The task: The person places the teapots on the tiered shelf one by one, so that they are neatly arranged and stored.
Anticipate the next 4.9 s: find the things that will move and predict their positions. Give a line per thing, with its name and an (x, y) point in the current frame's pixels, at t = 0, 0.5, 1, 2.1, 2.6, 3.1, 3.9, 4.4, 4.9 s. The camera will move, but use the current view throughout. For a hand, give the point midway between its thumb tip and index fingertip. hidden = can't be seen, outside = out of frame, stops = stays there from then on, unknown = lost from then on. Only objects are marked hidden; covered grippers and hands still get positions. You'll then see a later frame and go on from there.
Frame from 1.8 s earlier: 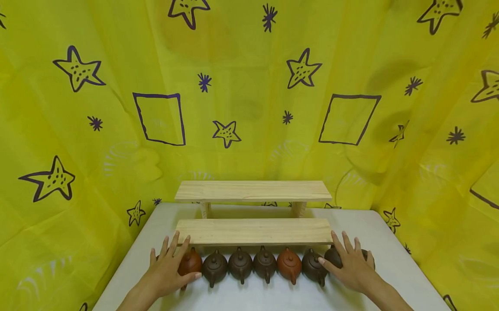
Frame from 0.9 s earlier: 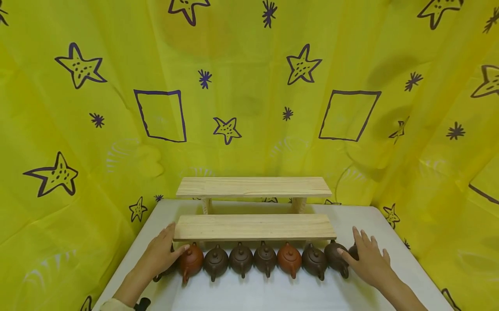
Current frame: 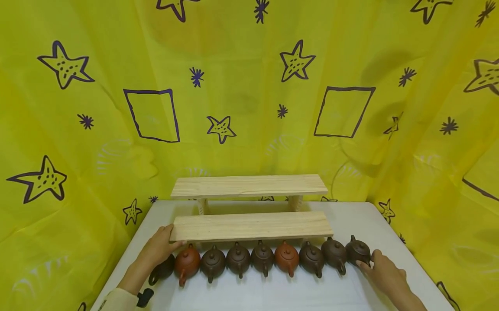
dark brown clay teapot: (358, 251) (357, 250) (357, 251) (361, 225) (342, 190) (324, 177) (314, 177) stops
right hand: (369, 266) (368, 265) (368, 265) (371, 240) (353, 206) (333, 189) (323, 187) (322, 188) (338, 216)

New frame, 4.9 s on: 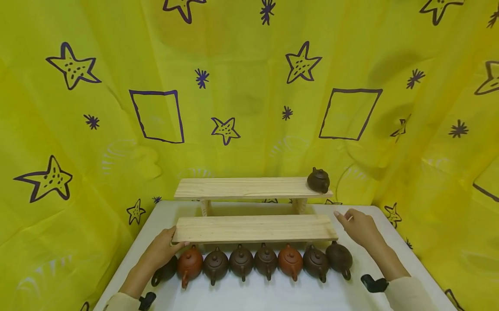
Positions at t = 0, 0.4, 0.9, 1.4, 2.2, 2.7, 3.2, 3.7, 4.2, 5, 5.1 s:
dark brown clay teapot: (338, 257) (338, 257) (339, 256) (338, 256) (338, 256) (343, 256) (349, 257) (357, 238) (329, 217) (296, 187) (295, 186)
right hand: (343, 220) (348, 262) (345, 273) (347, 273) (349, 275) (354, 275) (361, 276) (368, 258) (341, 237) (305, 201) (304, 200)

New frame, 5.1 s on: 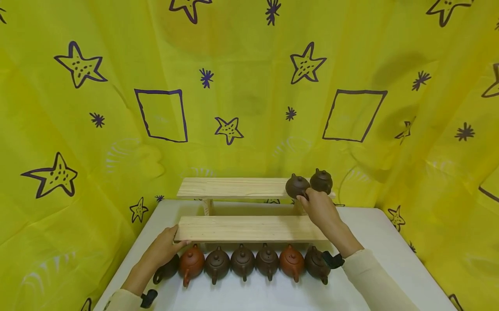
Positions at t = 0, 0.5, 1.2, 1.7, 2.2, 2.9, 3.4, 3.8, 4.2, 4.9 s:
right hand: (307, 201) (304, 193) (305, 191) (305, 191) (307, 197) (330, 231) (329, 271) (328, 281) stops

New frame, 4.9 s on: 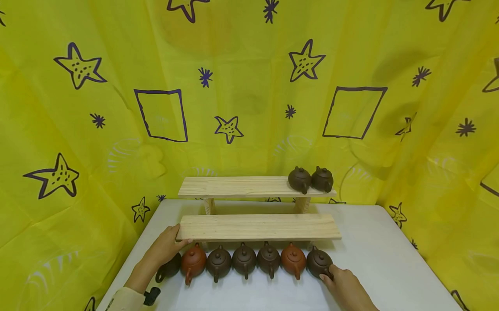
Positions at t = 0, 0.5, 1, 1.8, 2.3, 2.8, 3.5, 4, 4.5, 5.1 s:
dark brown clay teapot: (319, 263) (319, 263) (320, 268) (307, 240) (291, 206) (277, 188) (276, 182) stops
right hand: (328, 279) (329, 281) (332, 284) (319, 259) (303, 223) (287, 201) (283, 193) (283, 191) (281, 190) (293, 208)

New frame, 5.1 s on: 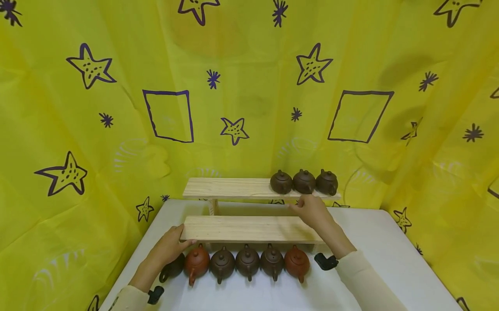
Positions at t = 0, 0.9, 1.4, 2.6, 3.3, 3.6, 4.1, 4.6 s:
red clay teapot: (296, 262) (296, 262) (296, 263) (297, 264) (298, 269) (294, 259) (281, 220) (258, 194)
right hand: (298, 210) (307, 279) (306, 279) (307, 280) (309, 284) (306, 276) (292, 237) (268, 208)

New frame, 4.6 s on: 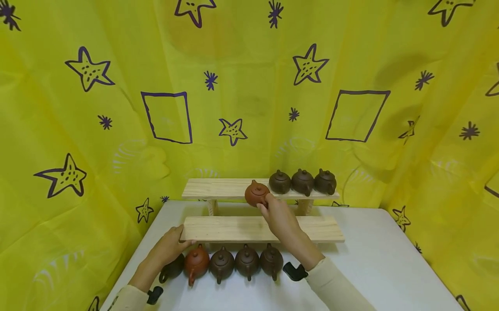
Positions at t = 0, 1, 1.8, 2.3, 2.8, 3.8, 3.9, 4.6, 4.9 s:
red clay teapot: (257, 194) (256, 184) stops
dark brown clay teapot: (271, 261) (271, 261) (271, 261) (271, 261) (270, 260) (273, 263) (273, 263) (273, 268) (273, 271)
right hand: (266, 208) (261, 192) (260, 193) (269, 218) (278, 276) (280, 281) (280, 280) (281, 287) (281, 290)

